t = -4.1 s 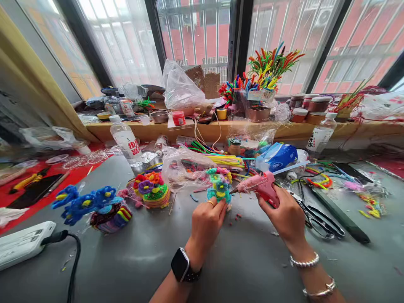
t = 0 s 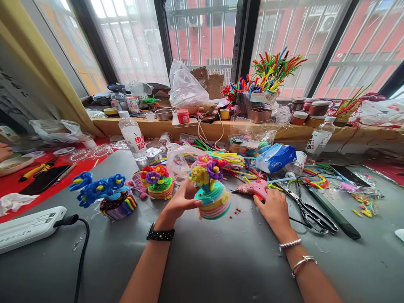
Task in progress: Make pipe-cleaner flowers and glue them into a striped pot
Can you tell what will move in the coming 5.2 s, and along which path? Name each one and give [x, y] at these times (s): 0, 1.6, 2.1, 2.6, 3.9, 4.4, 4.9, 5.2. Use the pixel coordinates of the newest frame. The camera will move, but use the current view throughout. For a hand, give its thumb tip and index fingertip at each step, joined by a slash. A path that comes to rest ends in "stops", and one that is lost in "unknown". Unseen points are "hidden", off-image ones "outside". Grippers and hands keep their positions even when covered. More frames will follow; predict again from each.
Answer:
teal striped pot with pipe-cleaner flowers: [211, 190] hidden hidden [212, 185] [233, 173] [232, 178] [224, 184] [219, 188]
right hand: [257, 196]/[265, 192] [257, 195]/[267, 193] [258, 195]/[267, 193] [260, 192]/[268, 190] [231, 197]/[230, 182] [230, 204]/[226, 187] [227, 209]/[221, 190] [224, 208]/[220, 195]

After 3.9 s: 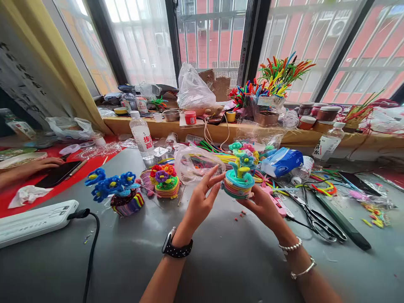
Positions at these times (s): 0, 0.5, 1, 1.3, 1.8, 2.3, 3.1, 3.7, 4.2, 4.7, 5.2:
teal striped pot with pipe-cleaner flowers: [239, 175] [239, 180] [230, 185] [225, 189] [223, 192] [223, 191] [223, 192] [225, 195] stops
left hand: [221, 186]/[218, 167] [224, 190]/[217, 171] [228, 200]/[221, 173] [225, 207]/[216, 176] [226, 208]/[215, 180] [226, 209]/[215, 179] [226, 210]/[214, 178] [221, 210]/[221, 179] [219, 209]/[222, 180] [224, 201]/[222, 175] [227, 202]/[224, 176]
right hand: [238, 199]/[236, 184] [237, 205]/[232, 189] [233, 210]/[227, 192] [229, 209]/[225, 196] [245, 206]/[241, 194] [248, 213]/[246, 214] [247, 204]/[246, 207] [238, 197]/[236, 199] [234, 198]/[234, 201] [235, 199]/[234, 201] [240, 199]/[240, 203]

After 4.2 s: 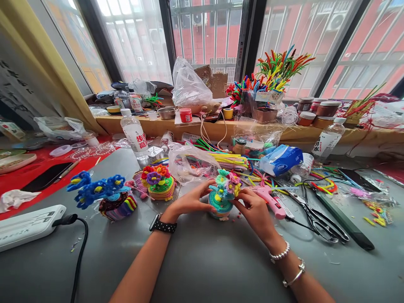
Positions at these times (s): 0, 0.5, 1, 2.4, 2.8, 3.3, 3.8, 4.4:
pink hot glue gun: [268, 198] [268, 198] [268, 198] [261, 191] [269, 187] [261, 187] [256, 187] [256, 187]
left hand: [215, 211]/[219, 180] [221, 202]/[219, 175] [224, 203]/[221, 176] [224, 201]/[219, 176] stops
right hand: [232, 199]/[231, 202] [232, 200]/[231, 202] [238, 201]/[238, 204] [261, 196]/[269, 190] [270, 194]/[279, 189] [261, 195]/[269, 188] [258, 194]/[265, 186] [257, 194]/[264, 185]

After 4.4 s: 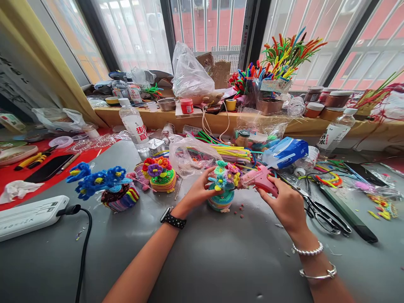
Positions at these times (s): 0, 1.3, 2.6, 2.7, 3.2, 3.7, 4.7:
right hand: [260, 186]/[267, 178] [261, 186]/[267, 177] [240, 212]/[239, 215] [241, 212]/[240, 216] [241, 215]/[241, 217] [237, 192]/[238, 192] [232, 191]/[232, 192]

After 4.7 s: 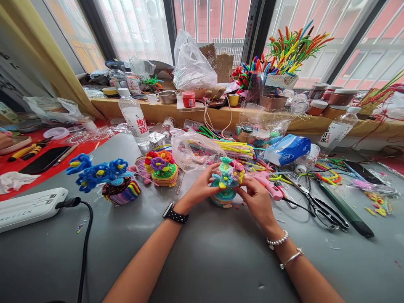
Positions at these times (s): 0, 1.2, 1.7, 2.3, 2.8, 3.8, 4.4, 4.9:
left hand: [226, 188]/[223, 164] [226, 188]/[222, 164] [226, 188]/[222, 164] [226, 188]/[222, 164] [226, 188]/[222, 164] [229, 202]/[212, 168] [230, 202]/[211, 164] [228, 195]/[210, 164]
right hand: [235, 186]/[235, 187] [245, 192]/[235, 187] [243, 198]/[232, 187] [243, 199]/[231, 187] [242, 199]/[232, 187] [262, 182]/[262, 175] [253, 183]/[264, 180] [264, 182]/[271, 177]

